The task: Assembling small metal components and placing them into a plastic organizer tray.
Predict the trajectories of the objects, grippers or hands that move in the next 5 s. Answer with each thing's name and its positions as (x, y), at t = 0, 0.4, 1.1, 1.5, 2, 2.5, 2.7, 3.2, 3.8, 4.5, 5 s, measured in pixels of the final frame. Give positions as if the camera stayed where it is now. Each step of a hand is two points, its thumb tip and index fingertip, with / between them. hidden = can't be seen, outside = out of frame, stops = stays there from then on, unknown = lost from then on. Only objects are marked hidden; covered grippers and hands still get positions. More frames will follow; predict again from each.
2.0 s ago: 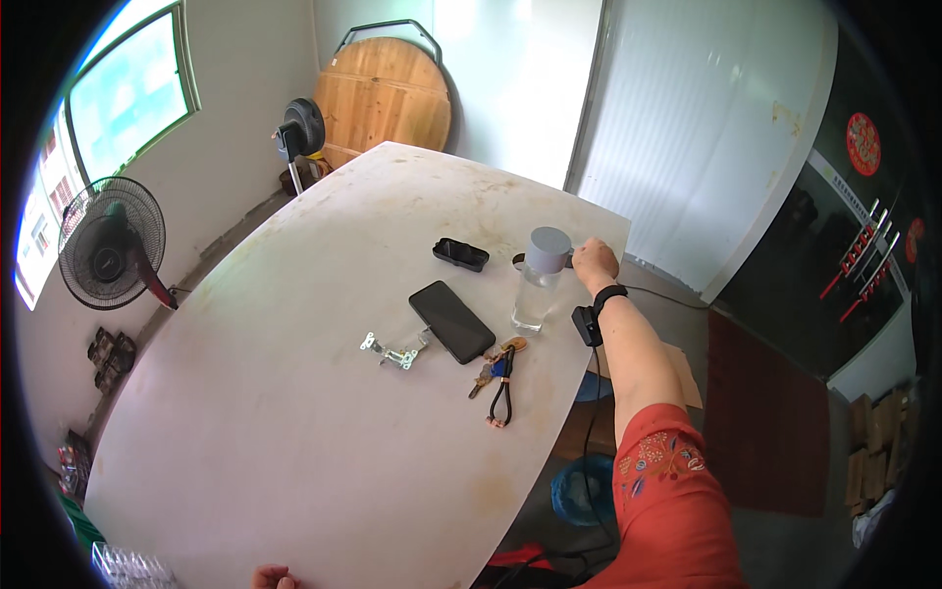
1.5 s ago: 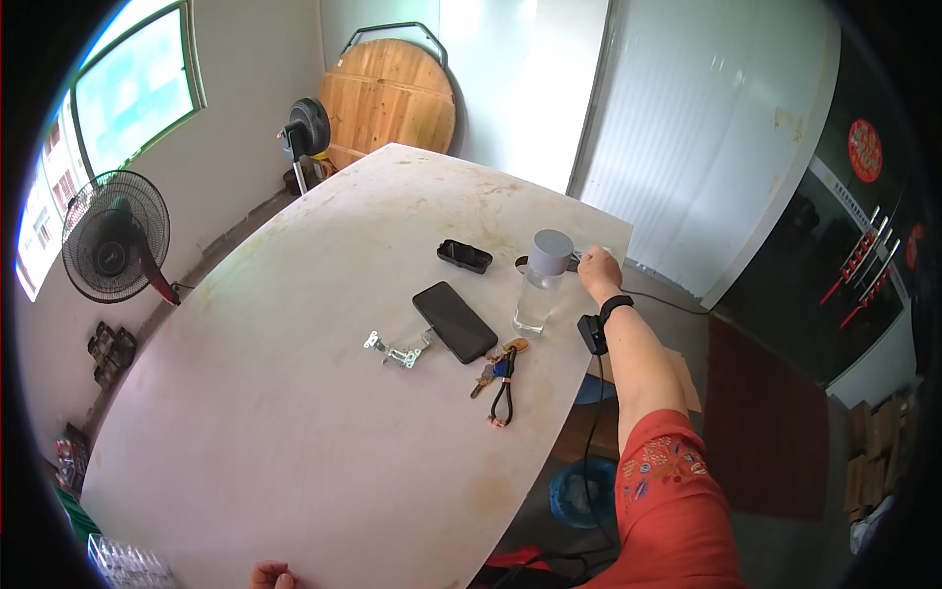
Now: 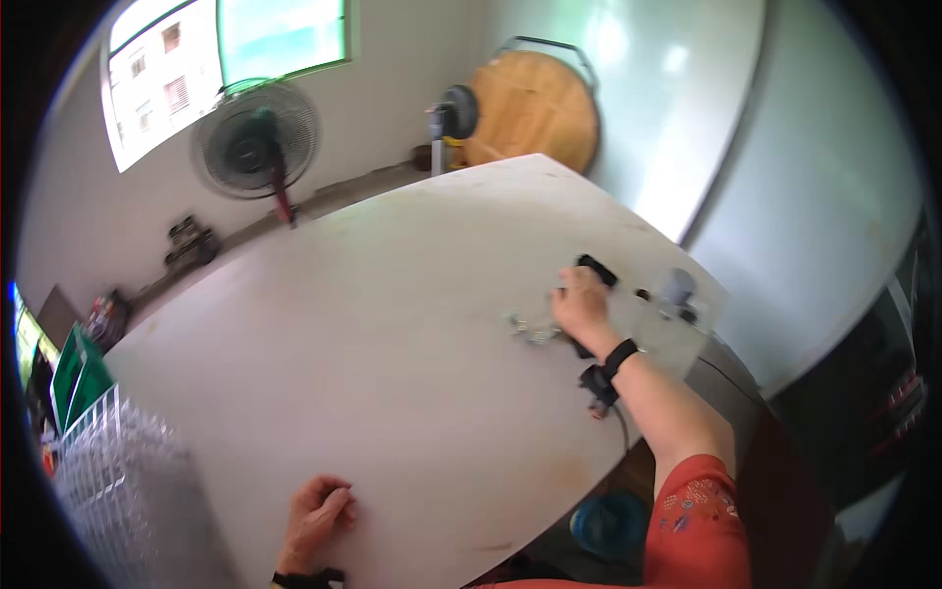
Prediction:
black oblong plastic case: (598, 271) (599, 262) (496, 273) hidden hidden hidden hidden hidden hidden (363, 576) (363, 576)
left hand: (340, 491)/(345, 488) (363, 495)/(371, 491) (364, 485)/(373, 481) (400, 507)/(395, 486) (385, 566)/(367, 555) (382, 572)/(367, 559) (380, 569)/(365, 558) (353, 515)/(342, 520) (335, 499)/(344, 494) (289, 491)/(301, 480) (283, 483)/(298, 481)
right hand: (551, 294)/(558, 283) (597, 268)/(614, 253) (506, 285)/(510, 261) (408, 535)/(387, 508) (402, 567)/(369, 537) (405, 574)/(374, 541) (406, 574)/(375, 542) (387, 575)/(354, 548) (346, 517)/(324, 490) (309, 501)/(292, 470) (310, 500)/(297, 471)

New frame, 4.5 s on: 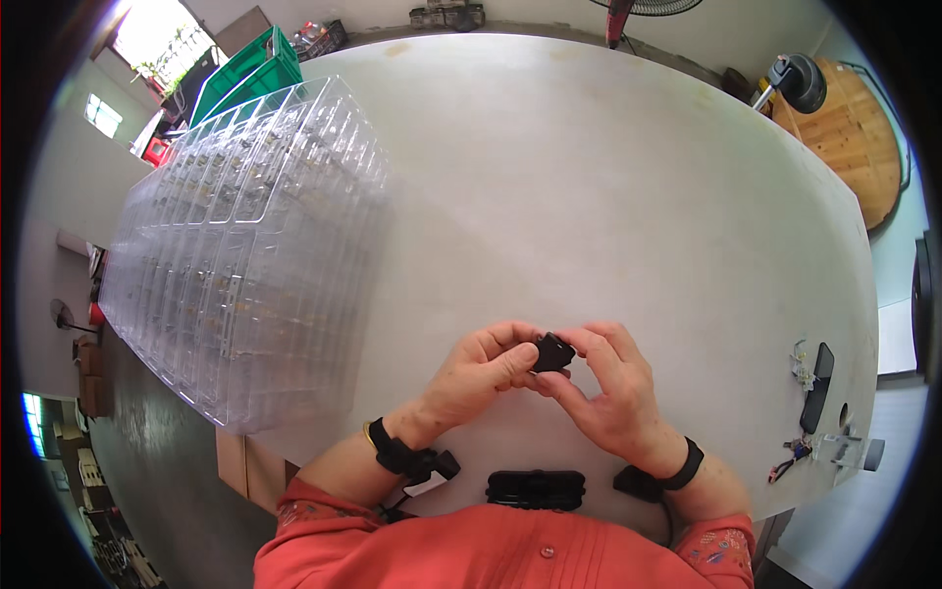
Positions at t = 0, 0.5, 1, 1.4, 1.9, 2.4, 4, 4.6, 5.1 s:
small black camera cap: (552, 352) (560, 355) (620, 320) (598, 338) (586, 360) (513, 418) (523, 423) (529, 402) (513, 400)
left hand: (533, 348)/(550, 339) (540, 340)/(556, 346) (611, 285)/(616, 309) (587, 276)/(591, 307) (568, 259)/(578, 291) (584, 258)/(592, 288) (600, 196)/(617, 241) (581, 169)/(594, 208) (555, 158)/(568, 196)
right hand: (551, 376)/(567, 335) (558, 379)/(573, 339) (610, 343)/(629, 300) (594, 363)/(608, 314) (600, 388)/(582, 333) (533, 433)/(508, 398) (533, 444)/(512, 398) (528, 435)/(529, 379) (517, 424)/(502, 376)

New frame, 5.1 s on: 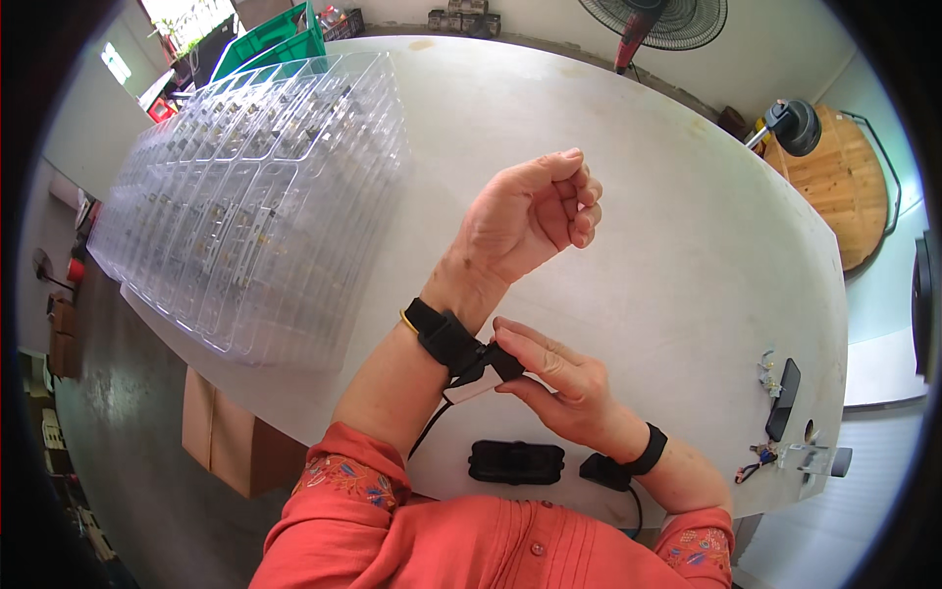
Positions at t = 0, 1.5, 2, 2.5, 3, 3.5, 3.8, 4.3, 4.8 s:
small black camera cap: (505, 361) (492, 354) (493, 351) (502, 351) (522, 400) (531, 478) (530, 468) (528, 449) (511, 438)
left hand: (566, 149)/(574, 179) (543, 155)/(541, 184) (546, 161)/(545, 188) (557, 164)/(554, 191) (694, 261)/(668, 283) (714, 405)/(690, 411) (699, 382)/(680, 371) (682, 327)/(652, 329) (689, 275)/(655, 294)
right hand: (505, 388)/(500, 333) (493, 377)/(496, 326) (489, 376)/(499, 318) (512, 365)/(500, 319) (533, 391)/(475, 368) (501, 448)/(470, 445) (506, 455)/(479, 429) (526, 478)/(513, 422) (505, 474)/(504, 411)

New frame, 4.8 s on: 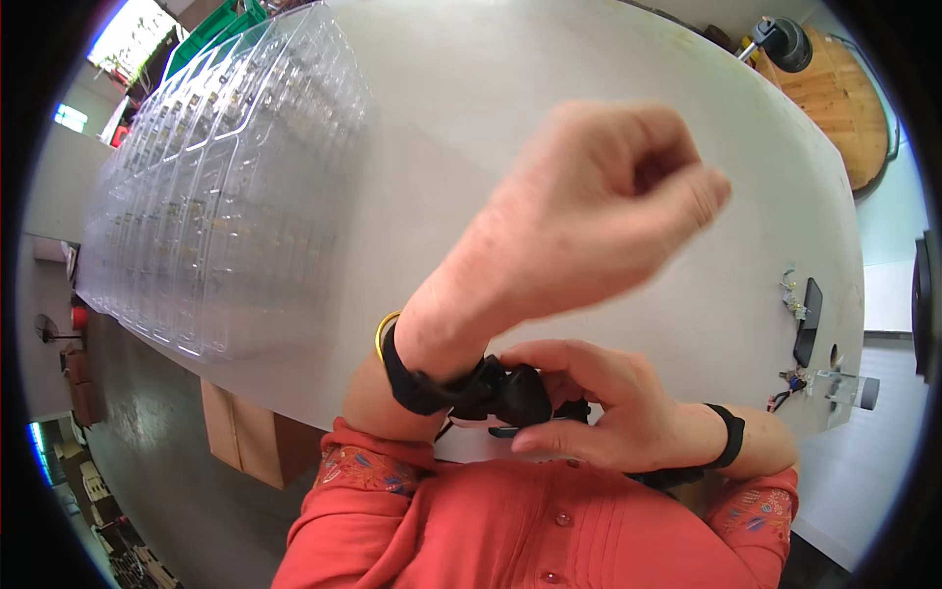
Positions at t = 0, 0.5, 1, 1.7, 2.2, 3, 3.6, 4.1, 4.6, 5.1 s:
small black camera cap: (525, 396) (490, 407) (481, 406) (496, 396) (515, 367) (483, 372) (494, 371) (501, 367) hidden hidden
small black camera cap: hidden hidden hidden hidden hidden (589, 289) (602, 247) (583, 231) (637, 373) (640, 417)
left hand: (714, 184)/(674, 210) (562, 36)/(608, 92) (525, 23)/(572, 59) (571, 29)/(592, 80) (666, 154)/(639, 191) (586, 220)/(582, 234) (602, 278)/(600, 225) (600, 244)/(590, 217) (622, 396)/(642, 343) (631, 444)/(655, 394)
right hand: (524, 438)/(514, 366) (512, 441)/(500, 368) (504, 393)/(476, 356) (496, 403)/(473, 351) (589, 410)/(578, 406) (598, 320)/(584, 299) (638, 232)/(601, 243) (618, 233)/(594, 239) (653, 199)/(621, 201) (625, 202)/(602, 203)

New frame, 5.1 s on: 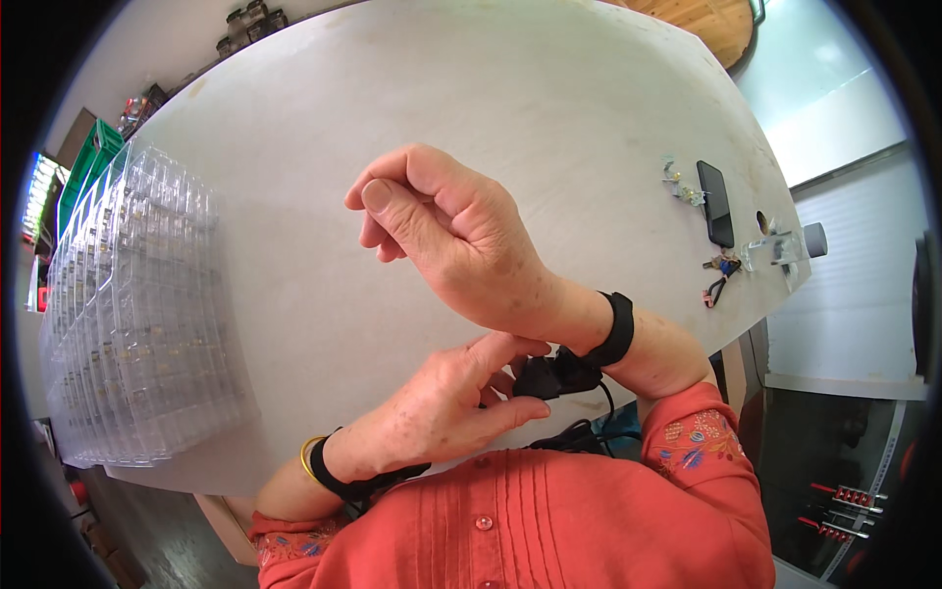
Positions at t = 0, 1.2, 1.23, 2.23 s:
left hand: (534, 408)/(540, 349) (516, 435)/(537, 402) (520, 438)/(540, 403) (523, 401)/(548, 356)
right hand: (375, 195)/(362, 206) (184, 366)/(200, 359) (186, 351)/(200, 343) (255, 214)/(268, 207)

